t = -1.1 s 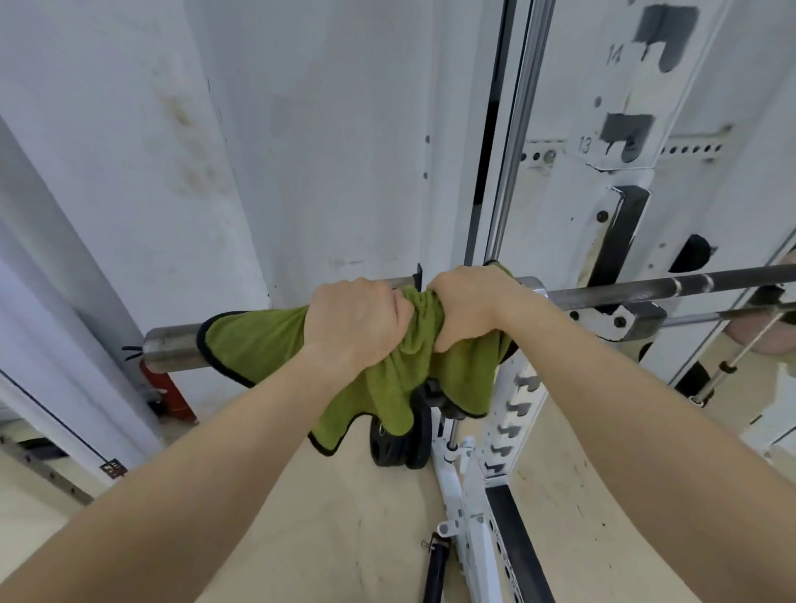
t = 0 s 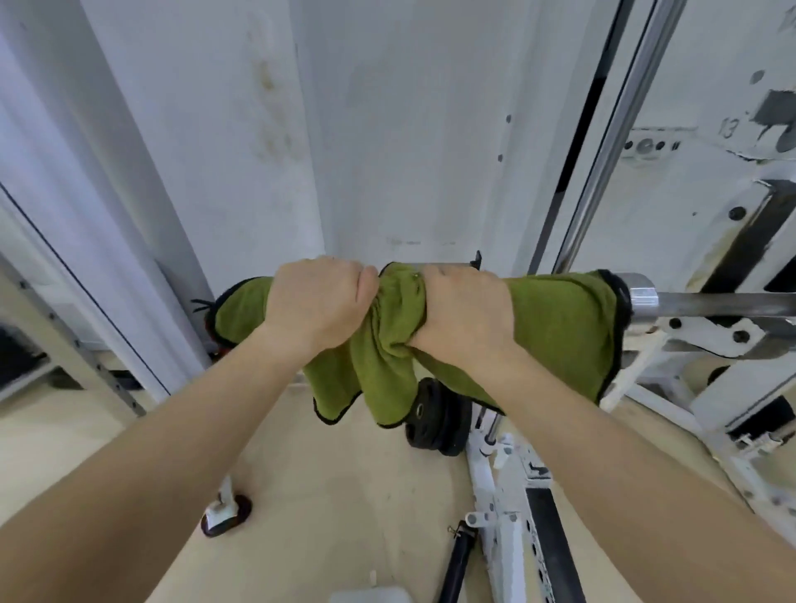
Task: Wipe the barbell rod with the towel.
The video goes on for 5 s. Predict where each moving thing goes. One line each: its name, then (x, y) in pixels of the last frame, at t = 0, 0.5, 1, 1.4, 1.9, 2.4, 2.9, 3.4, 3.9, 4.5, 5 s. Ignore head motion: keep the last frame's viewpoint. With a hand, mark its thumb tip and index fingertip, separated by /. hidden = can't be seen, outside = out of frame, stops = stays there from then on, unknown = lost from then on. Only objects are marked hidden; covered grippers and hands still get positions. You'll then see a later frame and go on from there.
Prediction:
green and grey towel: (410, 333) (365, 354) (333, 347) (337, 343) (350, 337) (414, 332) (387, 325) (445, 337) (396, 331) (452, 358) (444, 551)
left hand: (366, 268)/(343, 297) (238, 279)/(280, 282) (239, 311)/(257, 311) (235, 310)/(257, 311) (330, 261)/(307, 293) (446, 258)/(411, 293) (355, 264)/(327, 289) (465, 291)/(433, 308) (378, 257)/(364, 284) (468, 297)/(477, 275) (435, 441)/(400, 467)
right hand: (404, 326)/(426, 303) (295, 337)/(255, 256) (264, 332)/(286, 296) (270, 332)/(281, 295) (334, 331)/(354, 297) (457, 329)/(484, 296) (396, 332)/(411, 299) (486, 338)/(499, 307) (423, 342)/(429, 279) (559, 329)/(575, 271) (481, 460)/(449, 438)

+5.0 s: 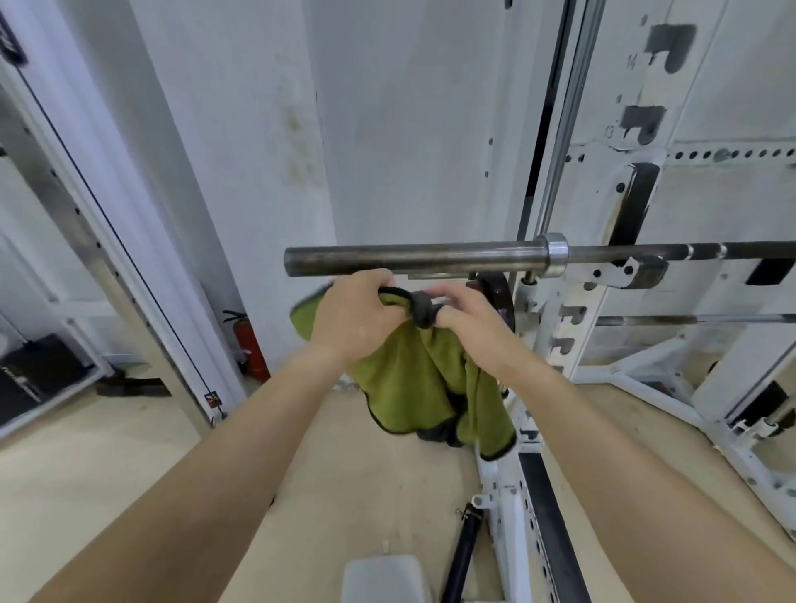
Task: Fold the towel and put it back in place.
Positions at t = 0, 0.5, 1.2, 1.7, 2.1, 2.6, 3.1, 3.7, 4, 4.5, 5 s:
green and grey towel: (410, 367) (350, 539) outside (368, 582) outside outside outside outside outside outside outside
left hand: (404, 306)/(383, 313) (319, 508)/(348, 521) (400, 495)/(398, 521) (381, 479)/(371, 481) (314, 446)/(322, 471) (339, 513)/(341, 523) (396, 602)/(412, 597) outside outside (324, 554)/(309, 540) outside/(364, 583)
right hand: (431, 315)/(413, 306) (394, 371)/(379, 399) (401, 483)/(414, 497) (459, 600)/outside (470, 569)/outside (435, 555)/(412, 548) outside (408, 535)/(388, 570) (480, 486)/(471, 548) (530, 527)/(521, 551) outside/(358, 578)

